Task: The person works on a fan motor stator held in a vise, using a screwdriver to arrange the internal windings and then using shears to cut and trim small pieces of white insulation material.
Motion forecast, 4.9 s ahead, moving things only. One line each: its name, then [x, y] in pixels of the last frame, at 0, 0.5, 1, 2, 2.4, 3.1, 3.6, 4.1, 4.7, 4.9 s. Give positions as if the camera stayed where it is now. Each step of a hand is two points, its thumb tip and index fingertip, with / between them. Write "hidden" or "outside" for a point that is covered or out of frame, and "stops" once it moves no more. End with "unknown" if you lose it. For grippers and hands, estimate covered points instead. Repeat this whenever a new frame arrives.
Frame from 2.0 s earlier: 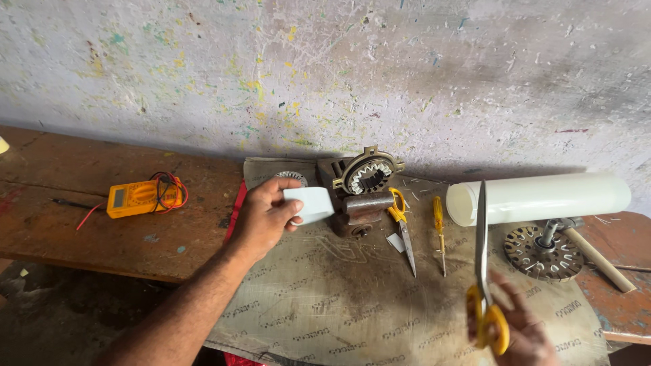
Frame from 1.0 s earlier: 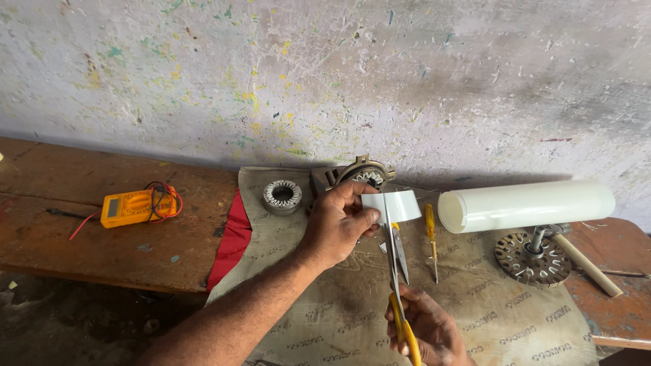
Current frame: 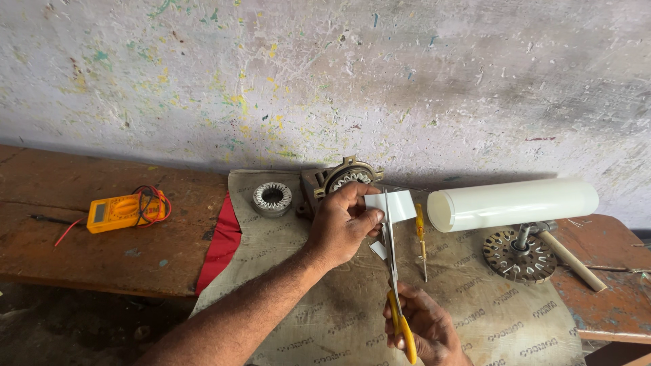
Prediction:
large yellow-handled shears: [394, 283] [396, 286] [391, 297] [451, 258] [444, 258] [428, 301] [391, 304] [386, 289] stops
long white insulation strip: [393, 206] [395, 206] [395, 214] [275, 235] [316, 243] [351, 214] [377, 196] [387, 208] stops
small white insulation piece: hidden hidden [364, 217] [341, 244] [350, 247] [365, 254] stops
left hand: [378, 213]/[378, 199] [381, 215]/[380, 199] [373, 218]/[374, 213] [348, 248]/[332, 251] [394, 243]/[368, 243] [341, 216]/[347, 201] [362, 201]/[360, 194] [370, 212]/[371, 206] stops
right hand: [399, 338]/[395, 286] [403, 338]/[397, 292] [405, 348]/[394, 301] [451, 274]/[454, 272] [445, 279]/[451, 266] [455, 365]/[449, 302] [418, 338]/[397, 304] [390, 340]/[389, 286] stops

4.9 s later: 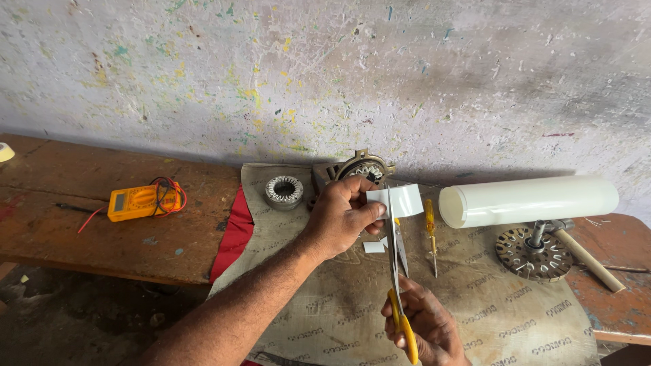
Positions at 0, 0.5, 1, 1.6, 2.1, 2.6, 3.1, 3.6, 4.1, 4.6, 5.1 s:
large yellow-handled shears: [396, 282] [396, 283] [395, 289] [458, 252] [454, 253] [433, 255] [392, 253] [390, 254] [389, 255] [391, 255] [391, 262]
long white insulation strip: [398, 201] [397, 200] [419, 217] [327, 235] [326, 232] [350, 152] [387, 172] [398, 176] [395, 179] [388, 174] [394, 182]
small white insulation piece: hidden hidden [374, 213] [390, 237] [399, 251] stops
left hand: [379, 206]/[380, 200] [381, 208]/[379, 202] [380, 213]/[373, 212] [364, 261]/[361, 246] [392, 247]/[365, 250] [339, 159]/[338, 134] [373, 177]/[373, 164] [372, 185]/[373, 172] [373, 185]/[373, 173] [375, 183]/[375, 168] [369, 185]/[367, 178]
right hand: [398, 334]/[398, 280] [403, 337]/[402, 286] [407, 348]/[401, 297] [459, 272]/[464, 249] [454, 281]/[457, 255] [436, 295]/[443, 253] [397, 311]/[394, 252] [391, 311]/[391, 253] [390, 312]/[391, 256] [396, 306]/[393, 256] [399, 318]/[392, 268]

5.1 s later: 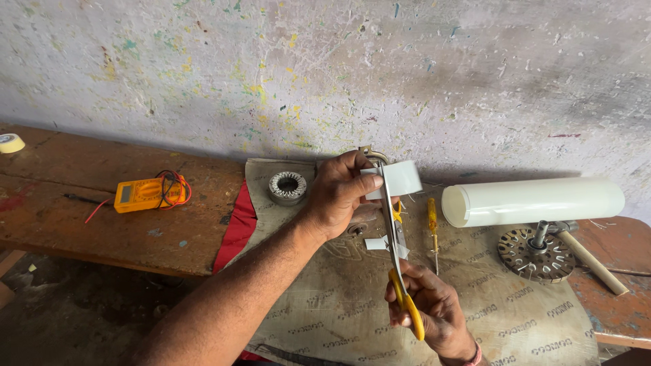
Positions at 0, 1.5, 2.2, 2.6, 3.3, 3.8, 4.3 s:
large yellow-handled shears: [395, 259] [447, 243] [401, 283] [401, 272] stops
long white insulation strip: [400, 179] [301, 230] [387, 178] [399, 184] [404, 187] stops
small white insulation piece: [371, 183] [388, 257] stops
left hand: [375, 182]/[373, 175] [367, 231]/[356, 229] [380, 185]/[381, 168] [385, 197]/[385, 184] [389, 198]/[387, 185] stops
right hand: [402, 315]/[396, 265] [447, 275]/[448, 247] [412, 346]/[401, 284] [403, 328]/[402, 270] [400, 330]/[406, 269] [402, 327]/[405, 270] [405, 329]/[406, 275]

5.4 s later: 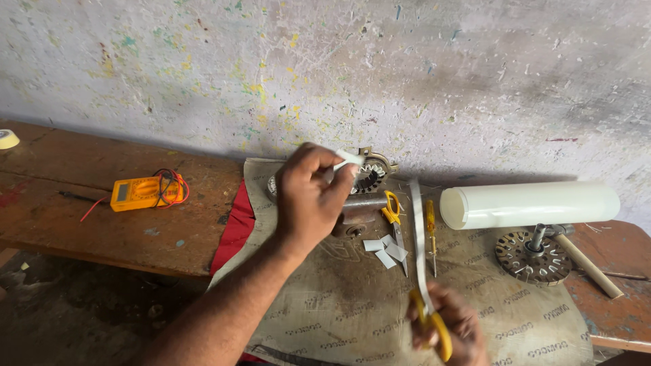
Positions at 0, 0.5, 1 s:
large yellow-handled shears: [423, 285] [449, 246] [449, 247]
long white insulation strip: [346, 160] [333, 233] [366, 230]
left hand: [349, 168]/[336, 172] [380, 244]/[373, 241] [367, 231]/[366, 226]
right hand: [420, 325]/[418, 292] [449, 274]/[451, 248] [448, 280]/[450, 251]

